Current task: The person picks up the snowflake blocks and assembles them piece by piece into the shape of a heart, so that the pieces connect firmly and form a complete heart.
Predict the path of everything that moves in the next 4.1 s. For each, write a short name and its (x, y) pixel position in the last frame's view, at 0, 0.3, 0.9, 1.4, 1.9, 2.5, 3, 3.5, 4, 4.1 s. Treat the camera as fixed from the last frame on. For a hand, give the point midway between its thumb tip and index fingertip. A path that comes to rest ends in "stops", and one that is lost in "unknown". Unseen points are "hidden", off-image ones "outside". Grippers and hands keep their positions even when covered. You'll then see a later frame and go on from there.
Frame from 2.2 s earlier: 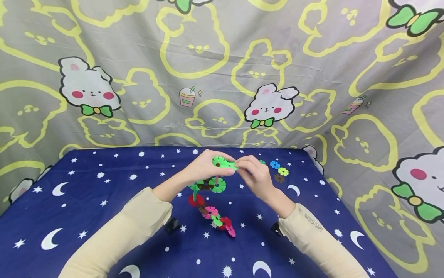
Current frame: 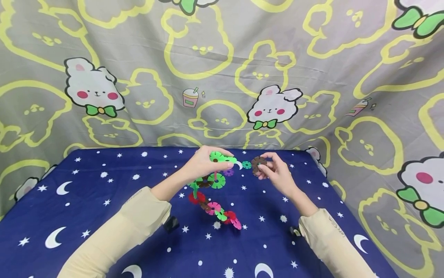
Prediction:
chain of interlocked snowflake blocks: (205, 192) (205, 192) (206, 193) (206, 194) (210, 192) (210, 194) (213, 193) (207, 192) (197, 191) (194, 191)
brown snowflake block: (259, 164) (251, 165) (248, 166) (245, 167) (250, 165) (246, 164) (243, 161) (236, 161) (225, 160) (221, 159)
left hand: (234, 162) (235, 164) (235, 166) (238, 169) (245, 168) (239, 167) (238, 161) (234, 160) (223, 155) (218, 154)
right hand: (261, 163) (253, 164) (248, 165) (246, 166) (251, 164) (250, 163) (248, 162) (241, 162) (245, 162) (243, 166)

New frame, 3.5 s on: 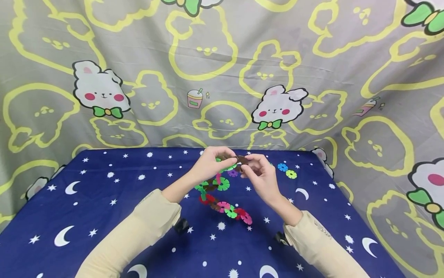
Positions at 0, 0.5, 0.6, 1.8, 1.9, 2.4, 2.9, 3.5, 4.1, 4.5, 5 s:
chain of interlocked snowflake blocks: (211, 193) (201, 192) (198, 192) (192, 193) (191, 193) (193, 193) (198, 195) (208, 200) (208, 198) (209, 197) (214, 201)
brown snowflake block: (240, 162) (228, 160) (225, 159) (221, 163) (221, 163) (221, 159) (225, 159) (230, 159) (230, 158) (229, 158) (222, 164)
purple snowflake block: (233, 173) (233, 173) (233, 173) (241, 190) (243, 191) (237, 167) (235, 164) (235, 163) (235, 161) (236, 162) (237, 167)
left hand: (238, 160) (226, 156) (222, 155) (219, 159) (218, 159) (217, 155) (220, 155) (228, 157) (229, 156) (224, 153) (235, 168)
right hand: (245, 163) (250, 163) (247, 166) (241, 194) (243, 195) (240, 170) (239, 164) (240, 164) (237, 162) (242, 162) (243, 168)

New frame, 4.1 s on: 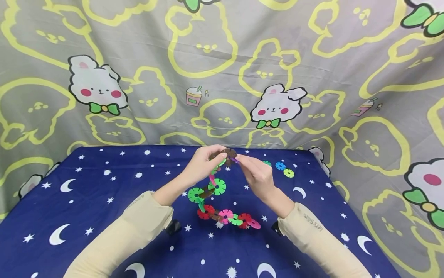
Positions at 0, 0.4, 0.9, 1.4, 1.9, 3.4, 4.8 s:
brown snowflake block: (230, 157) (228, 157) (221, 163) (219, 162) (213, 161) (211, 164) (212, 165)
purple snowflake block: (236, 161) (238, 162) (238, 167) (234, 166) (227, 165) stops
brown snowflake block: (260, 172) (260, 172) (260, 172) (260, 172) (260, 172) (256, 173) (236, 164)
left hand: (228, 155) (223, 152) (234, 167) (233, 168) (227, 167) stops
right hand: (237, 161) (242, 161) (243, 168) (245, 168) (279, 165) (256, 171) (236, 165)

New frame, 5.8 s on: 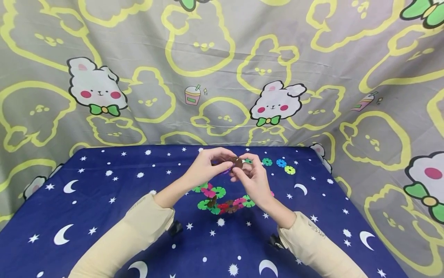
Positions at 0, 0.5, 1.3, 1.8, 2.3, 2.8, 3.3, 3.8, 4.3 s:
chain of interlocked snowflake blocks: (212, 202) (209, 202) (199, 204) (198, 205) (197, 204) (197, 203) stops
purple snowflake block: (226, 171) (220, 166) (210, 167) (211, 168) (211, 167) (210, 166) (210, 166) (213, 167) (214, 170)
brown snowflake block: (237, 163) (229, 160) (220, 162) (221, 162) (220, 162) (220, 162) (219, 160) (222, 163) (223, 164)
yellow snowflake block: (289, 169) (289, 169) (289, 169) (289, 170) (286, 173) (279, 181) (268, 171) (246, 161) (236, 163)
left hand: (234, 162) (229, 155) (219, 157) (220, 158) (220, 157) (220, 157) (219, 156) (222, 157) (225, 160)
right hand: (236, 165) (240, 166) (288, 162) (289, 172) (285, 174) (281, 182) (270, 170) (247, 159) (237, 159)

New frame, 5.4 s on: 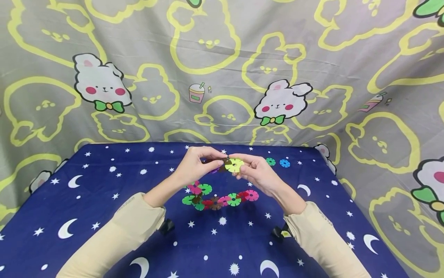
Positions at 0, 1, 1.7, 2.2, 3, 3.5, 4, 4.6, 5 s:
chain of interlocked snowflake blocks: (197, 199) (203, 195) (198, 193) (197, 194) (200, 190) (195, 192) stops
brown snowflake block: (225, 164) (224, 161) (221, 162) (218, 160) (214, 158) (212, 160) stops
yellow snowflake block: (234, 165) (237, 163) (233, 164) (229, 161) (225, 158) (223, 162) stops
teal green snowflake block: (253, 161) (253, 161) (253, 161) (253, 161) (253, 161) (253, 161) (250, 167) (250, 177) (249, 161)
left hand: (225, 161) (232, 162) (234, 167) (229, 164) (228, 161) (226, 164) stops
right hand: (233, 162) (240, 161) (252, 157) (275, 155) (258, 165) (253, 166) (250, 170) (252, 179) (251, 160)

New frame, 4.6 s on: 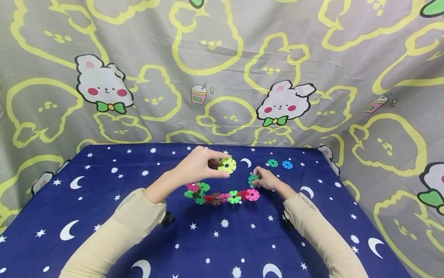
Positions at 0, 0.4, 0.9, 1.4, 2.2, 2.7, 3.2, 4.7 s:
chain of interlocked snowflake blocks: (198, 194) (197, 194) (197, 197) (200, 203) (203, 210) (207, 201) (212, 206) (191, 207)
brown snowflake block: (216, 164) (215, 164) (217, 163) (219, 166) (223, 170) hidden hidden hidden
yellow snowflake block: (227, 165) (226, 165) (227, 165) (231, 167) (234, 172) (234, 169) (235, 168) (223, 173)
teal green snowflake block: (253, 180) (253, 164) (247, 163) (244, 166) (246, 171) (245, 165) (243, 161) (231, 168)
left hand: (231, 168) (230, 167) (231, 168) (234, 171) (238, 175) (240, 166) (242, 159) (235, 168)
right hand: (254, 181) (253, 162) (251, 160) (247, 165) (249, 168) (248, 168) (246, 164) (272, 168)

